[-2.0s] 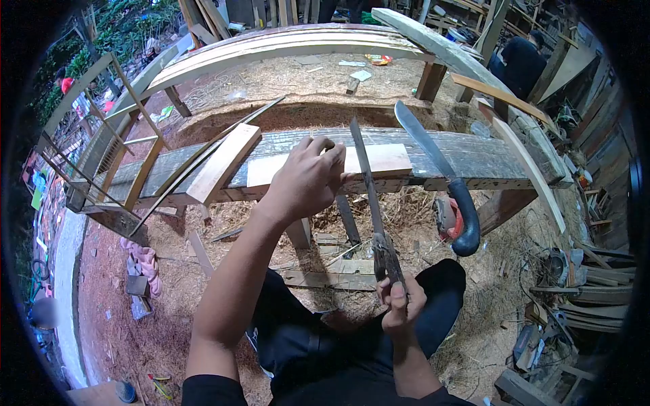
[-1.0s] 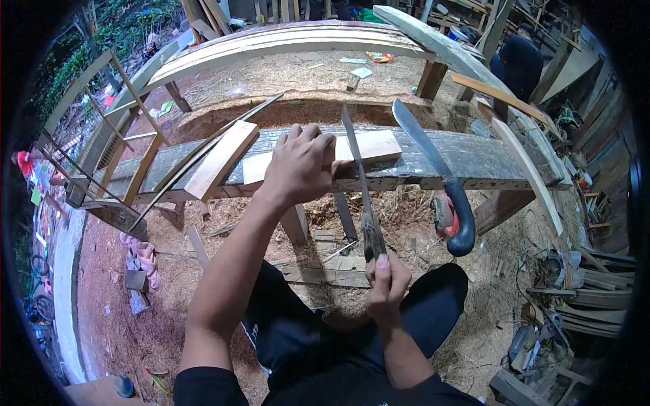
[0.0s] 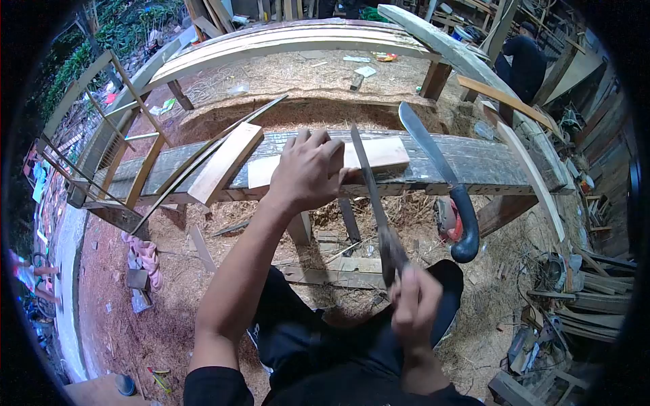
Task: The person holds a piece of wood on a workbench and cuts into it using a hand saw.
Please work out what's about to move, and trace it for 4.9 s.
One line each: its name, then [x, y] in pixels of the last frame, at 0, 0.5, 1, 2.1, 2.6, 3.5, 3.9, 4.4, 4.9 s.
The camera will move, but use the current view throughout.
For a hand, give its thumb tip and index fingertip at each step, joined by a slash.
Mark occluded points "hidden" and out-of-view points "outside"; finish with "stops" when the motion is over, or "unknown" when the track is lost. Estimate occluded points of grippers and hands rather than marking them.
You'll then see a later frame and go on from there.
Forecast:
hand saw: [379, 211] [372, 185] [372, 186] [371, 185] [374, 196] [376, 210] [378, 210] [377, 212] [370, 182]
right hand: [405, 272]/[396, 289] [401, 233]/[392, 252] [395, 232]/[387, 252] [397, 229]/[379, 220] [396, 254]/[382, 253] [393, 281]/[385, 296] [392, 278]/[387, 293] [396, 279]/[389, 295] [383, 227]/[379, 243]

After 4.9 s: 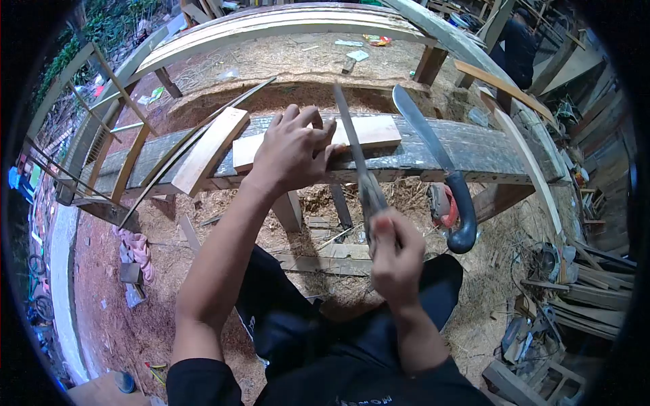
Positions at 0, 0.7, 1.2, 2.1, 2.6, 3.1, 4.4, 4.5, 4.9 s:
hand saw: [362, 168] [366, 199] [365, 172] [355, 151] [368, 178] [375, 190] [366, 168] stops
left hand: [326, 144]/[333, 126] [324, 145]/[331, 126] [334, 148]/[327, 124] [332, 146]/[326, 121] [332, 137]/[324, 118] [329, 141]/[326, 118] [335, 149]/[332, 124] [336, 149]/[333, 123] [341, 149]/[333, 122]
right hand: [376, 217]/[372, 233] [386, 270]/[381, 284] [393, 230]/[392, 200] [382, 202]/[380, 178] [400, 234]/[394, 206] [409, 253]/[401, 223] [389, 224]/[389, 193] [383, 229]/[384, 197] [383, 234]/[392, 194]

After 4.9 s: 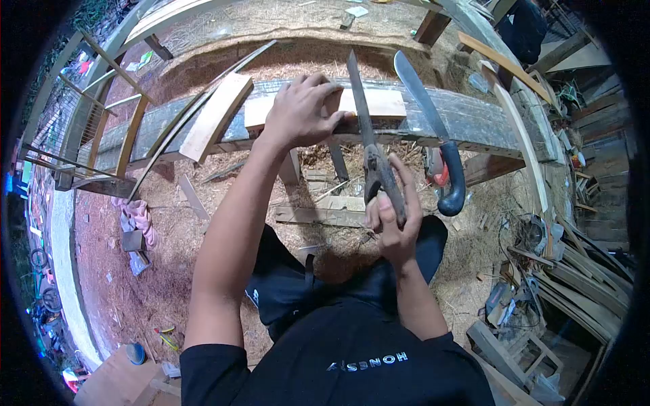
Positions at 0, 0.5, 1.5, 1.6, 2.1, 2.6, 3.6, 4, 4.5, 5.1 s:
hand saw: [368, 136] [368, 130] [378, 164] [373, 143] [371, 128] [375, 144] [374, 162] [386, 163] [377, 137] [386, 165]
right hand: [382, 197]/[391, 160] [393, 191]/[388, 156] [406, 228]/[398, 196] [399, 191]/[390, 162] [396, 177]/[389, 146] [402, 200]/[394, 168] [399, 224]/[396, 189] [412, 223]/[405, 193] [403, 187]/[394, 159] [412, 231]/[405, 194]

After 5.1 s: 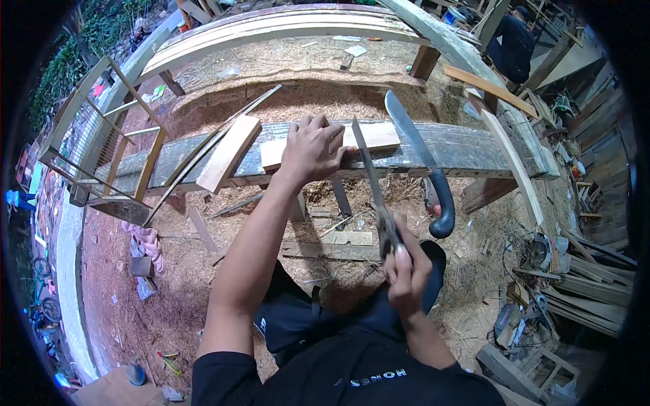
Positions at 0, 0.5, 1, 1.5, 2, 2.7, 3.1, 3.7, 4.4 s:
hand saw: [376, 194] [376, 197] [369, 164] [380, 191] [378, 187] [378, 193] [376, 192] [372, 173] [377, 197]
left hand: [342, 150]/[339, 132] [343, 152]/[340, 130] [339, 123]/[328, 123] stops
right hand: [401, 249]/[394, 218] [400, 252]/[384, 242] [388, 207]/[372, 195] [407, 242]/[401, 213] [408, 234]/[398, 205] [401, 246]/[394, 214] [403, 242]/[395, 213] [392, 220]/[385, 191] [394, 249]/[381, 231]

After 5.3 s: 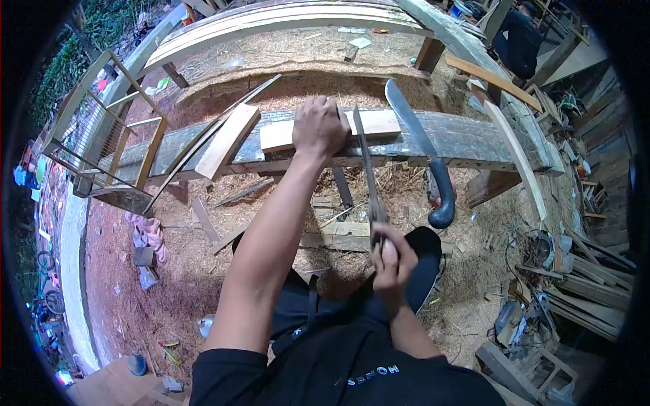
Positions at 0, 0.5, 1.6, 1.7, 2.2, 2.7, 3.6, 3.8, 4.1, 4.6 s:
hand saw: [371, 185] [367, 156] [372, 185] [369, 166] [372, 163] [373, 184] [375, 186] [369, 159] stops
right hand: [388, 245]/[375, 228] [386, 201]/[371, 187] [384, 240]/[373, 225] [382, 214]/[370, 199] [382, 214]/[372, 197] [387, 245]/[374, 227] [392, 243]/[379, 226] [380, 204]/[368, 189] [378, 213]/[366, 200] [382, 213]/[371, 198]

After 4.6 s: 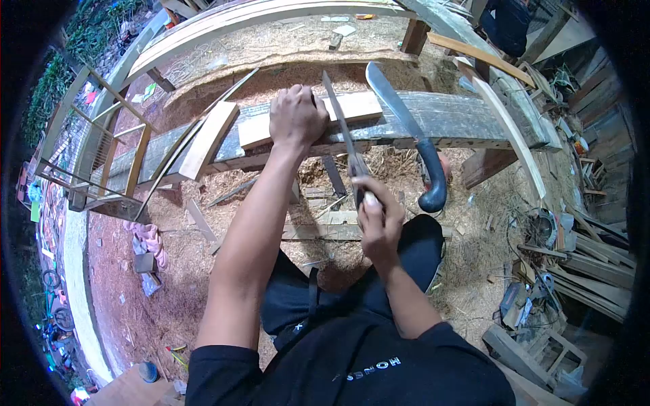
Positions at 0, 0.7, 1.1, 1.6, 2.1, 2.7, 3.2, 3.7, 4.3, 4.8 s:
hand saw: [350, 149] [346, 141] [342, 170] [366, 172] [428, 169] [405, 129] [358, 144] [353, 141] [361, 142] [375, 138]
pale rectangular wood block: [310, 118] [309, 117] [307, 116] [310, 117] [311, 120] [304, 166] [281, 192] [282, 194] [302, 201] [304, 192]
left hand: [315, 97]/[308, 101] [315, 97]/[308, 101] [315, 95]/[308, 98] [316, 97]/[308, 101] [321, 113]/[301, 103] [308, 172]/[293, 153] [282, 193]/[287, 194] [287, 192]/[287, 195] [306, 212]/[296, 185] [304, 206]/[291, 176]
right hand: [367, 200]/[354, 185] [363, 188]/[348, 174] [364, 229]/[350, 213] [396, 223]/[379, 204] [453, 242]/[439, 204] [392, 165]/[396, 147] [362, 185]/[363, 167] [365, 185]/[363, 170] [366, 186]/[369, 162] [380, 194]/[386, 162]

